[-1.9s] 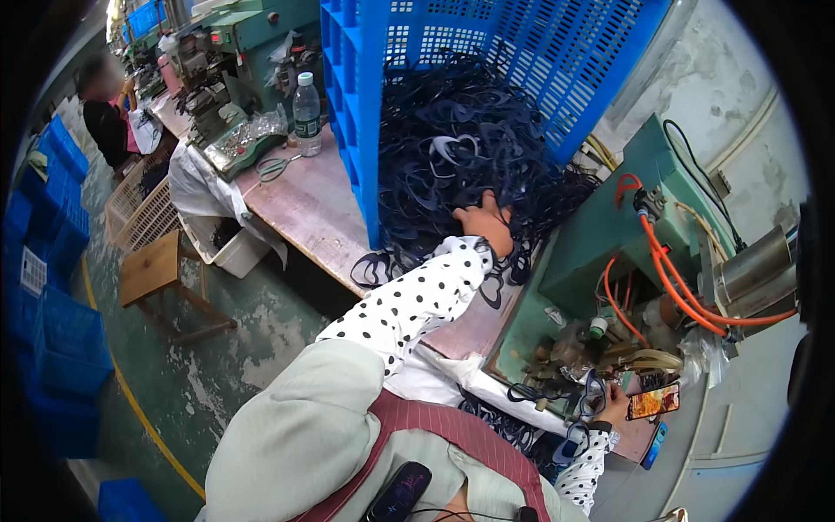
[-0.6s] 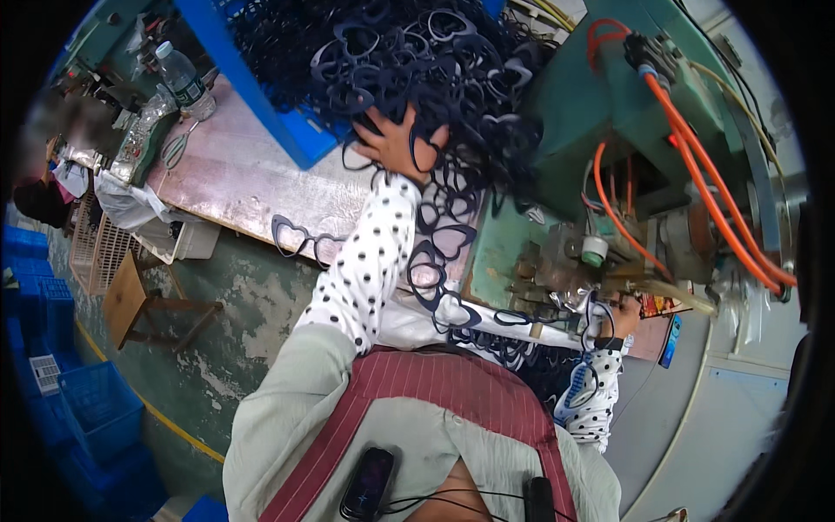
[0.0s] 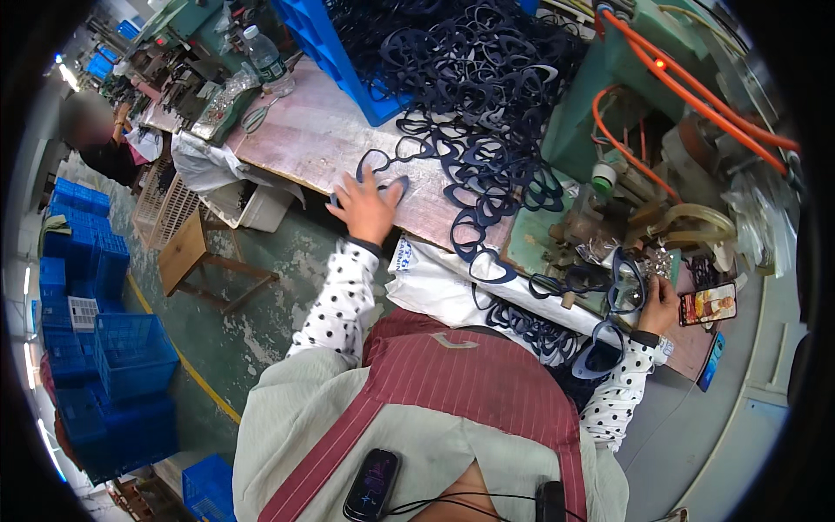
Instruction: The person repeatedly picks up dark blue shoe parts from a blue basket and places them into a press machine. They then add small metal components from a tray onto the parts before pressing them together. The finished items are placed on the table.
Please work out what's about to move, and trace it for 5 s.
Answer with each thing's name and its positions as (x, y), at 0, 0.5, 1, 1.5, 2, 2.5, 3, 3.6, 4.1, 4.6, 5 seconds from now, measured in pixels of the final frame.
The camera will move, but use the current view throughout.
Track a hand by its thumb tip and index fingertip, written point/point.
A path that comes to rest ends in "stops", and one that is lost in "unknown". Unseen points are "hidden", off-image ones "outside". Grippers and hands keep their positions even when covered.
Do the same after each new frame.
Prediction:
dark blue heart-shaped eyeglass frame: hidden hidden (483, 79) (673, 203) (667, 345) (670, 346) (663, 345) (640, 333) stops
left hand: (395, 188)/(368, 167) (452, 175)/(446, 170) (472, 82)/(468, 100) (605, 185)/(605, 176) (595, 332)/(621, 328) (582, 314)/(614, 312) (573, 319)/(603, 311) (452, 214)/(454, 205) (501, 202)/(504, 191) (480, 142)/(476, 154) (530, 191)/(533, 180)
right hand: (655, 277)/(656, 276) (659, 279)/(658, 276) (653, 277)/(655, 272) (618, 250)/(641, 236) (632, 252)/(657, 233) (670, 292)/(676, 288) (683, 301)/(680, 312) (641, 287)/(651, 285) (648, 272)/(649, 274) (650, 275)/(653, 271) (635, 258)/(639, 246)

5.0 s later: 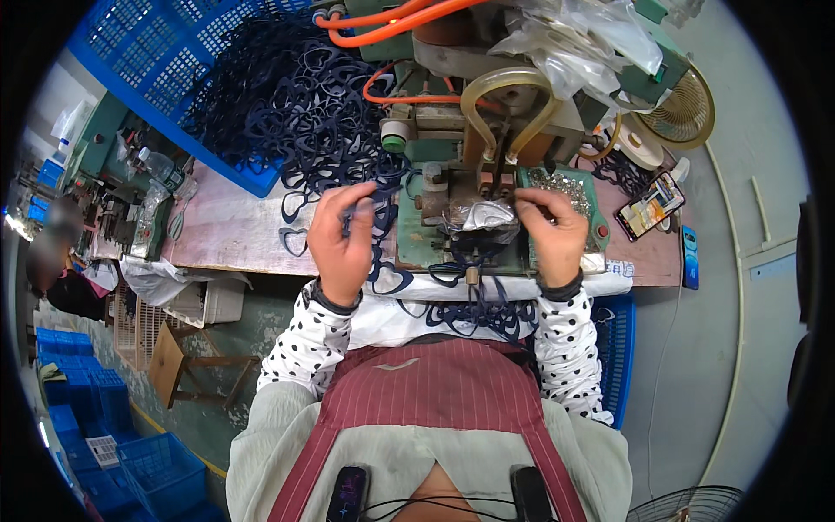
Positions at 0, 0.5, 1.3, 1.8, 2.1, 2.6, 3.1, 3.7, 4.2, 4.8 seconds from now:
dark blue heart-shaped eyeglass frame: (365, 205) (384, 127) (355, 242) (366, 267) (411, 268) (490, 275) (467, 277) (454, 272) (454, 272) hidden
dark blue heart-shaped eyeglass frame: hidden hidden hidden hidden hidden hidden hidden hidden (318, 178) (374, 140)
left hand: (365, 200)/(367, 188) (395, 148)/(402, 134) (375, 242)/(379, 230) (384, 249)/(388, 236) (435, 284)/(454, 260) (490, 285)/(516, 273) (463, 296)/(474, 269) (349, 185)/(343, 189) (323, 176)/(312, 165) (390, 162)/(397, 147)
right hand: (521, 206)/(519, 193) (492, 203)/(524, 174) (641, 213)/(641, 224) (552, 240)/(571, 226) (563, 211)/(568, 213) (577, 212)/(578, 209) (608, 220)/(611, 206) (714, 232)/(727, 208) (563, 205)/(563, 199) (499, 213)/(508, 192)

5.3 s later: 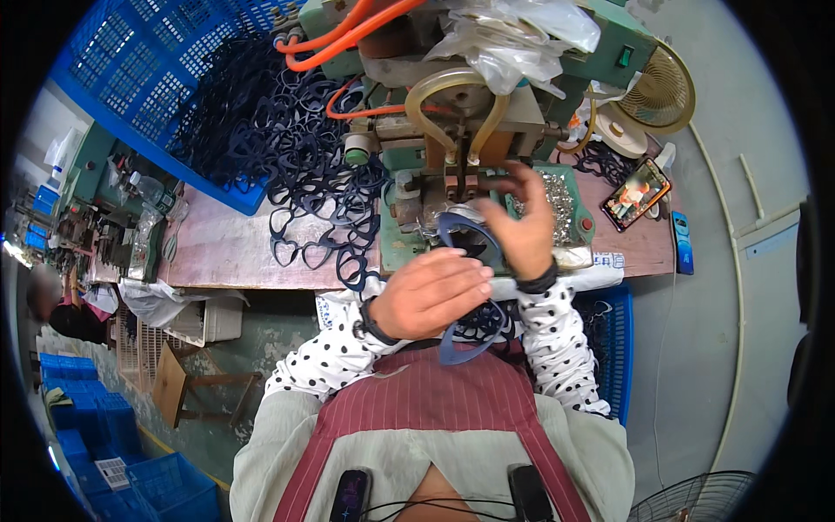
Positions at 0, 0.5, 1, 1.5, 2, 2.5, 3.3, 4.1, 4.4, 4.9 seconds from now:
dark blue heart-shaped eyeglass frame: (467, 287) (476, 276) (479, 274) (479, 274) (479, 274) hidden hidden hidden hidden hidden
dark blue heart-shaped eyeglass frame: hidden hidden hidden (346, 220) (459, 274) (473, 300) (485, 271) (477, 275) (477, 275) hidden
dark blue heart-shaped eyeglass frame: hidden hidden hidden hidden hidden hidden hidden (348, 266) (393, 259) (470, 299)
left hand: (467, 298)/(486, 284) (474, 290)/(492, 275) (390, 273)/(386, 269) (351, 220)/(348, 220) (469, 284)/(491, 267) (472, 306)/(493, 295) (471, 298)/(495, 282) (349, 255)/(340, 261) (390, 245)/(398, 237) (466, 304)/(491, 294)
right hand: (480, 203)/(504, 164) (552, 231)/(565, 216) (562, 214)/(565, 210) (555, 216)/(557, 208) (483, 219)/(493, 191) (466, 206)/(492, 174) (556, 214)/(559, 212) (548, 212)/(548, 206) (511, 208)/(505, 194) (466, 204)/(490, 175)

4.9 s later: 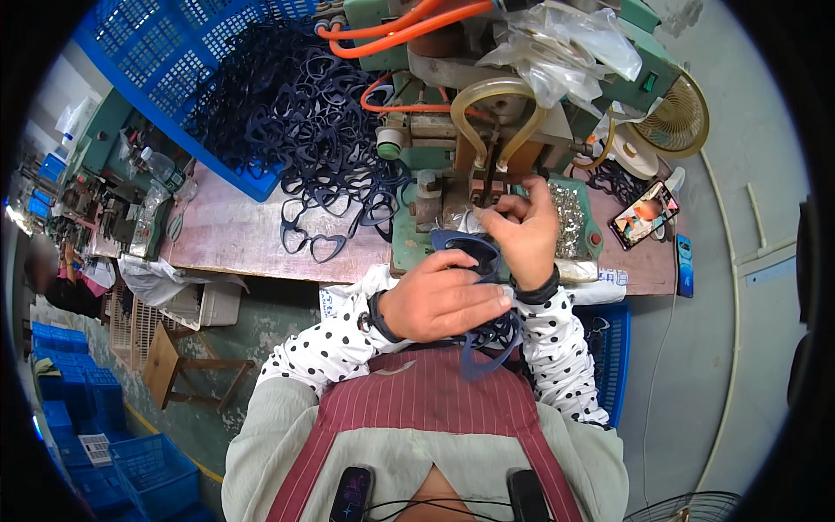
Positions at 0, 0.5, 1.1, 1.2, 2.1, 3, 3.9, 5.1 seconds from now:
dark blue heart-shaped eyeglass frame: (478, 303) (376, 126) (487, 279) (488, 279) (485, 279) (485, 279) hidden hidden
dark blue heart-shaped eyeglass frame: hidden hidden hidden hidden hidden (435, 269) (489, 278) (486, 279)
left hand: (476, 307)/(502, 299) (382, 152)/(397, 139) (486, 291)/(515, 279) (488, 290)/(516, 278) (398, 172)/(398, 165) (440, 272)/(466, 259) (490, 295)/(510, 278) (348, 187)/(341, 176)
right hand: (482, 209)/(507, 183) (480, 213)/(507, 183) (574, 231)/(580, 221) (564, 236)/(574, 228) (577, 224)/(577, 219) (486, 215)/(508, 191) (553, 231)/(560, 230) (528, 218)/(525, 204)

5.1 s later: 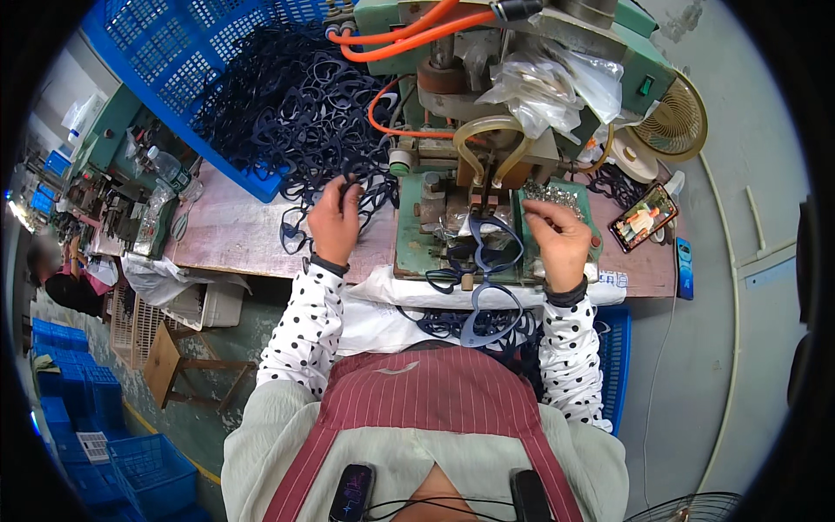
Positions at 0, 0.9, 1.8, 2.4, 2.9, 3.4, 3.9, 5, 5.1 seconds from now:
dark blue heart-shaped eyeglass frame: (350, 193) (486, 284) (487, 279) (487, 279) (487, 279) hidden hidden hidden hidden
dark blue heart-shaped eyeglass frame: hidden hidden hidden hidden (373, 201) (468, 282) (489, 279) (482, 280) (482, 280)
left hand: (354, 189)/(347, 178) (489, 295)/(508, 282) (408, 248)/(407, 243) (368, 222)/(368, 219) (375, 206)/(375, 199) (466, 285)/(488, 275) (485, 284)/(508, 274) (341, 219)/(340, 231) (339, 217)/(337, 228)
right hand: (530, 220)/(527, 206) (530, 206)/(552, 178) (570, 227)/(572, 224) (566, 225)/(568, 220) (500, 220)/(505, 201) (489, 211)/(515, 182) (556, 232)/(564, 223) (559, 214)/(560, 210) (550, 212)/(550, 204)

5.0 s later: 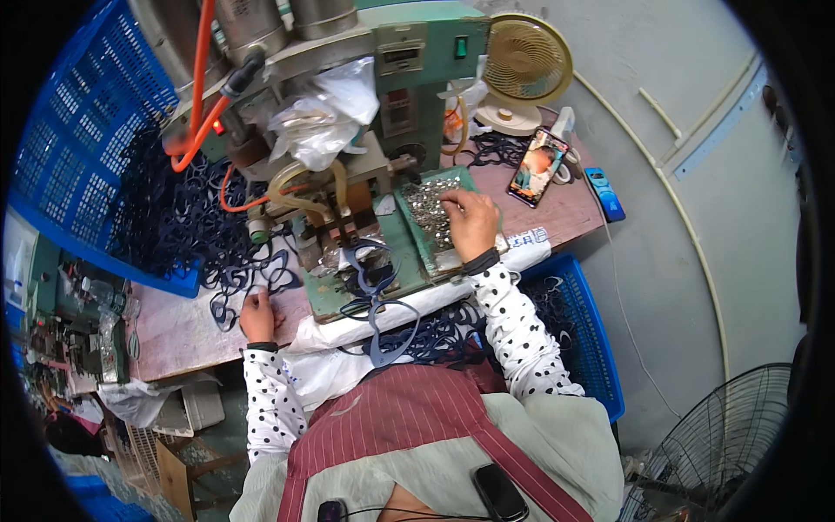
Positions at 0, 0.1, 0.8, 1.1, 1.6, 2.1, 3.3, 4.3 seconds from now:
dark blue heart-shaped eyeglass frame: hidden hidden (277, 267) (345, 299) (257, 195) (245, 216) (250, 207) (386, 294)
left hand: (263, 286)/(267, 297) (259, 285)/(263, 296) (273, 270)/(270, 260) (338, 295)/(344, 278) (267, 222)/(269, 208) (255, 233)/(260, 218) (263, 225)/(265, 212) (387, 304)/(399, 286)
right hand: (447, 203)/(447, 199) (435, 206)/(431, 199) (365, 238)/(381, 204) (353, 234)/(372, 201) (442, 223)/(451, 206) (448, 219)/(452, 216) (360, 240)/(378, 210) (465, 225)/(474, 220)

